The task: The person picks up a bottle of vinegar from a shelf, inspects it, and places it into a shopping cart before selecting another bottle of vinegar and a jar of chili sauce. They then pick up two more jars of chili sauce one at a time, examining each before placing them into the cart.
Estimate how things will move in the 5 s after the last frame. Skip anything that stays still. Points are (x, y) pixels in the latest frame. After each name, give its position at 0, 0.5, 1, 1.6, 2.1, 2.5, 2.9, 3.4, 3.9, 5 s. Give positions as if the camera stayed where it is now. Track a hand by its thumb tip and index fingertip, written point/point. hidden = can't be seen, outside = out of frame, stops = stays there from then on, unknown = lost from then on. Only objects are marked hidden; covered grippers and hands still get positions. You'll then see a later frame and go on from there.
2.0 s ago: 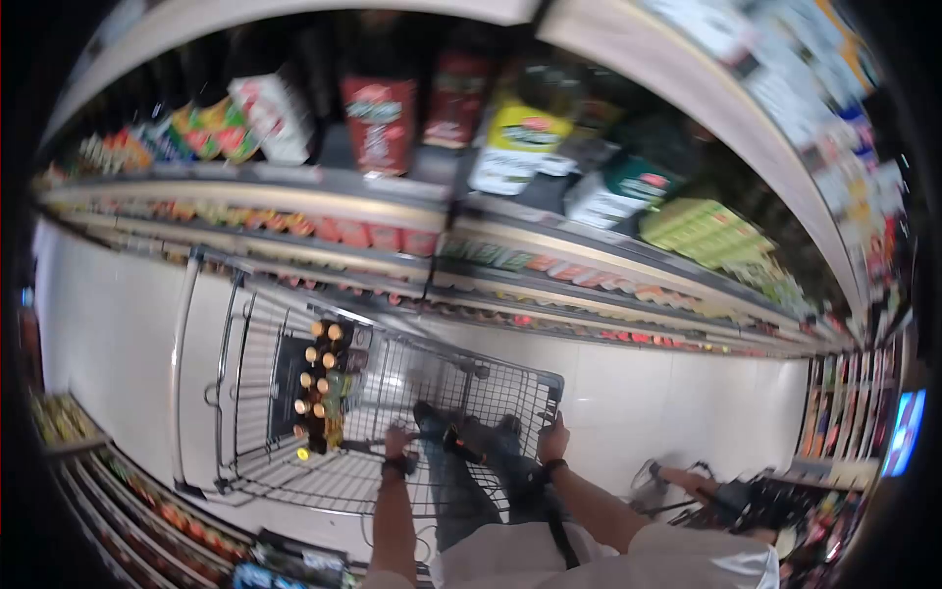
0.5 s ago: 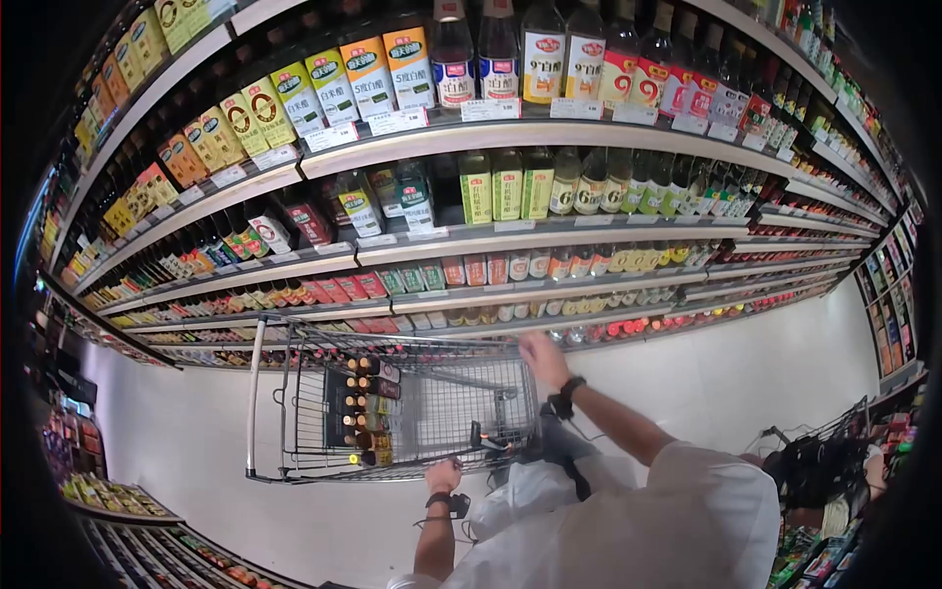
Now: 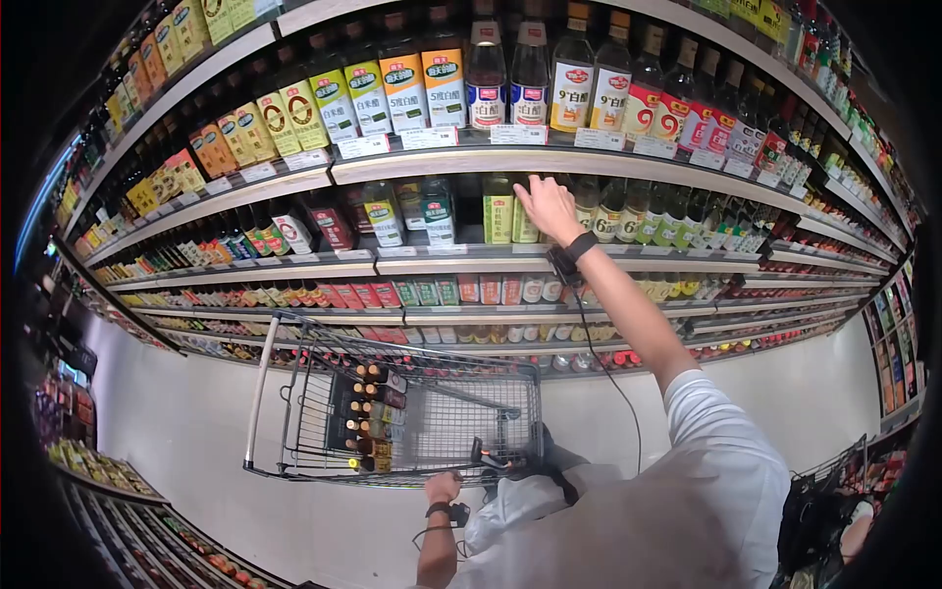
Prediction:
vinegar bottle with light green label and orange cap: (525, 215) (525, 215) (526, 214) (501, 413) (505, 422) (510, 429) (524, 424) (520, 426) (515, 427) (497, 447)
left hand: (458, 481)/(458, 477) (457, 479)/(459, 477) (453, 472)/(456, 467) (512, 481)/(497, 419) (503, 472)/(496, 431) (484, 474)/(483, 408) (478, 496)/(504, 462) (477, 486)/(501, 466) (504, 476)/(513, 437) (505, 485)/(486, 425)
right hand: (519, 190)/(532, 182) (530, 196)/(534, 177) (525, 217)/(531, 202) (496, 345)/(493, 322) (517, 382)/(505, 366) (519, 387)/(507, 372) (537, 378)/(522, 364) (532, 383)/(517, 368) (521, 388)/(517, 368) (502, 408)/(500, 393)

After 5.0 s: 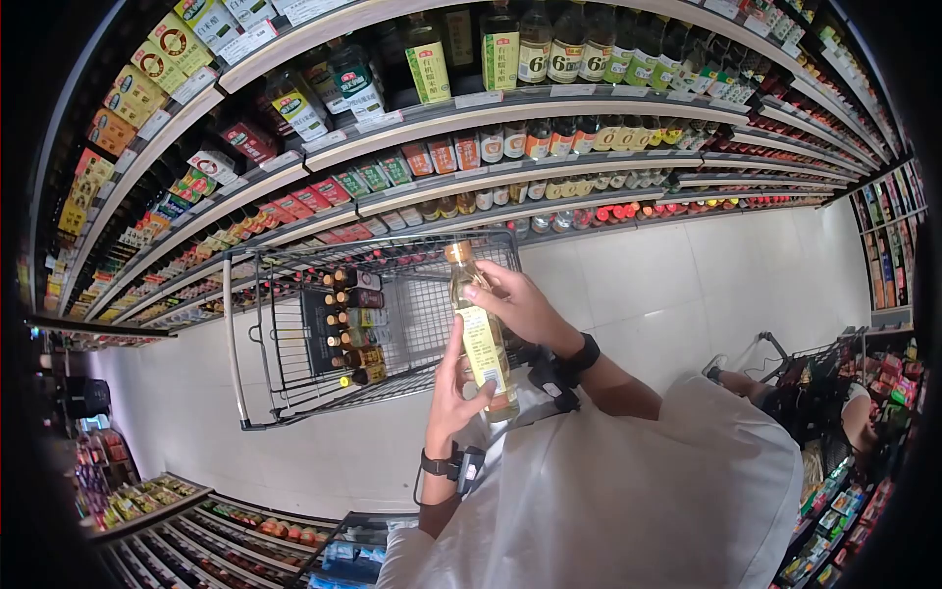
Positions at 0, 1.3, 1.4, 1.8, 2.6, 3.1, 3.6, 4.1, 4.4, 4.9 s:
vinegar bottle with light green label and orange cap: (480, 334) (505, 313) (511, 310) (511, 310) (471, 328) (477, 328) (400, 338) (404, 365) (394, 365) (381, 368)
left hand: (492, 386)/(455, 316) (500, 390)/(510, 365) (502, 396)/(510, 364) (527, 399)/(486, 313) (450, 354)/(473, 335) (479, 342)/(457, 321) (396, 324)/(383, 333) (398, 347)/(387, 360) (388, 349)/(375, 355) (379, 350)/(368, 356)
right hand: (468, 293)/(465, 272) (515, 247)/(480, 258) (522, 243)/(484, 254) (521, 237)/(480, 253) (470, 290)/(479, 270) (454, 335)/(446, 308) (520, 301)/(530, 269) (527, 296)/(522, 286) stops

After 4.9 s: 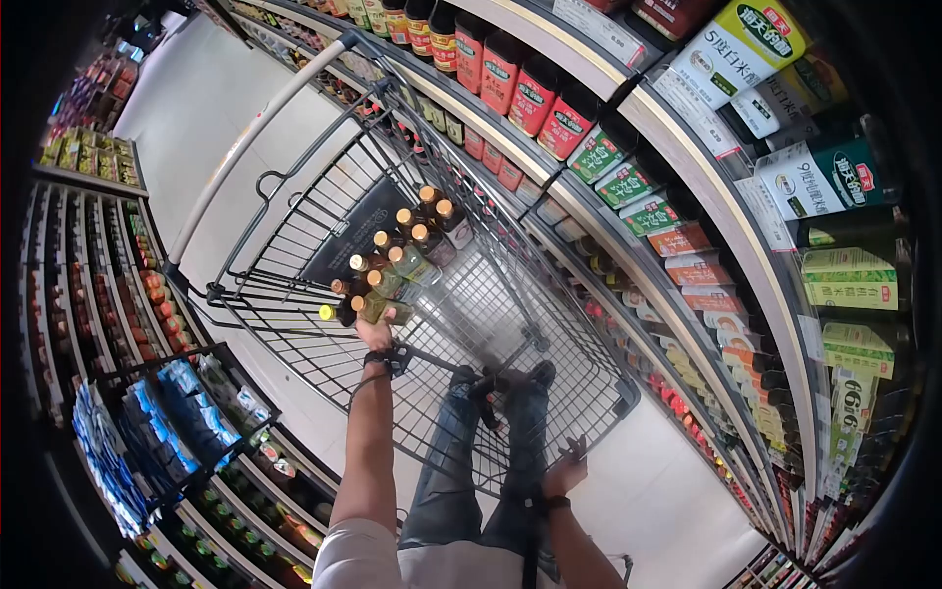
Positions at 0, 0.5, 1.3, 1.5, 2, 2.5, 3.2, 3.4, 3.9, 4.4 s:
wire shopping cart: (419, 283) (421, 286) (433, 281) (438, 301) (420, 296) (435, 309) (464, 326) (476, 331) (499, 360) (513, 374)
left hand: (393, 309)/(375, 299) (391, 312)/(373, 306) (414, 362)/(415, 344) (467, 412)/(470, 401) (496, 484)/(494, 470) (516, 511)/(516, 494) (534, 528)/(548, 510) (548, 528)/(556, 514) (584, 544)/(585, 534) (596, 541)/(598, 534)
right hand: (572, 454)/(582, 438) (571, 456)/(581, 439) (569, 452)/(575, 440) (569, 448)/(577, 441) (564, 465)/(580, 429) (579, 477)/(599, 451) (581, 527)/(573, 512) (591, 527)/(580, 513) (607, 539)/(603, 523) (616, 526)/(611, 521)

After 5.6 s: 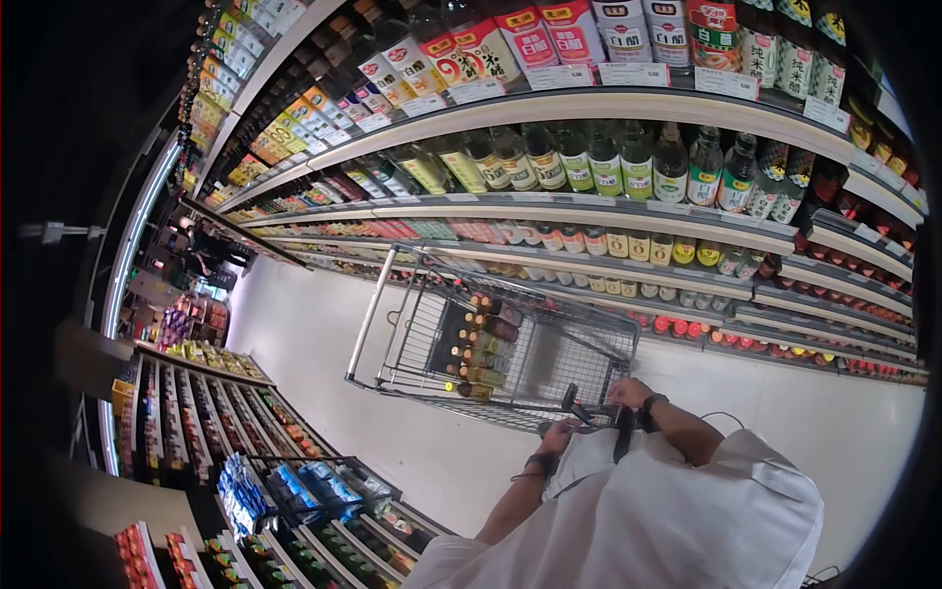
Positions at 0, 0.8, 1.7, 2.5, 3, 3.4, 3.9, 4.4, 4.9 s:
clear 6° white vinegar bottle with yellow cap: (514, 162) (514, 162) (514, 162) (515, 162) (502, 167) (483, 232) (528, 360) (550, 376) (541, 383)
left hand: (578, 428)/(581, 424) (576, 428)/(579, 424) (550, 423)/(549, 417) (530, 415)/(538, 410) (519, 411)/(528, 405) (470, 368)/(477, 363) (493, 363)/(534, 379) (520, 387)/(531, 356) (509, 400)/(518, 358)
right hand: (613, 400)/(609, 396) (614, 396)/(609, 395) (600, 337)/(598, 341) (485, 149)/(501, 142) (492, 170)/(480, 167) (465, 229)/(445, 223) (510, 308)/(519, 264) (548, 316)/(546, 301) (539, 321)/(536, 311)

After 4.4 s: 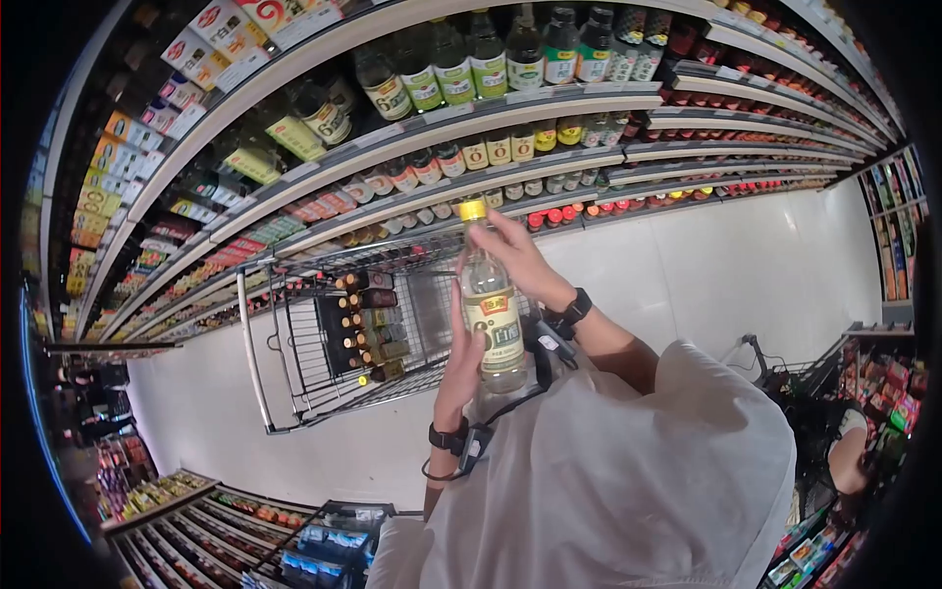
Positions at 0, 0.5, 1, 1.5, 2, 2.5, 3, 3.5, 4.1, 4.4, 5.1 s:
clear 6° white vinegar bottle with yellow cap: (492, 302) (487, 315) (494, 315) (494, 297) (477, 297) (481, 290) (475, 313) (505, 300) (440, 320) (427, 354) (429, 376)
left hand: (478, 327)/(464, 291) (473, 347)/(450, 301) (479, 372)/(491, 371) (514, 361)/(478, 322) (504, 351)/(457, 297) (508, 349)/(496, 309) (475, 356)/(461, 291) (507, 345)/(465, 297) (423, 326)/(407, 330) (405, 345)/(395, 362) (391, 355)/(390, 369)
right hand: (472, 234)/(458, 222) (464, 245)/(450, 238) (475, 241)/(459, 239) (489, 232)/(479, 222) (488, 235)/(471, 231) (489, 229)/(485, 220) (479, 246)/(485, 221) (471, 253)/(475, 247) (484, 278)/(482, 261) (526, 307)/(544, 278) (533, 307)/(532, 296)

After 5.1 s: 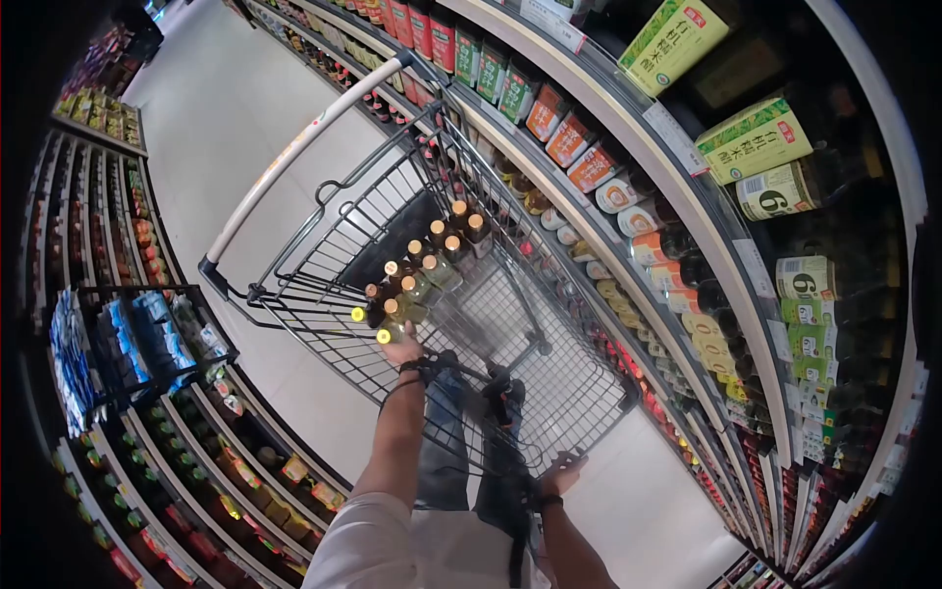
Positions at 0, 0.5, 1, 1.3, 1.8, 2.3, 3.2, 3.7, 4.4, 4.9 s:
clear 6° white vinegar bottle with yellow cap: (397, 340) (387, 334) (387, 328) (391, 312) stops
wire shopping cart: (449, 294) (449, 294) (449, 301) (450, 292) (456, 300) (462, 305) (460, 307) (499, 342) (534, 395) (549, 410)
left hand: (407, 321)/(389, 325) (384, 314)/(387, 319) (389, 327)/(362, 333) (440, 408)/(432, 390) (476, 470)/(460, 443) (480, 475)/(464, 449) (491, 480)/(472, 456) (487, 481)/(488, 467) (442, 446)/(418, 420) (478, 447)/(460, 431)
right hand: (566, 457)/(577, 449) (564, 456)/(573, 455) (564, 456)/(582, 451) (558, 461)/(584, 449) (554, 460)/(572, 451) (548, 477)/(538, 482) (548, 480)/(548, 477) (583, 512)/(578, 506) (607, 526)/(599, 524) (583, 532)/(575, 532)

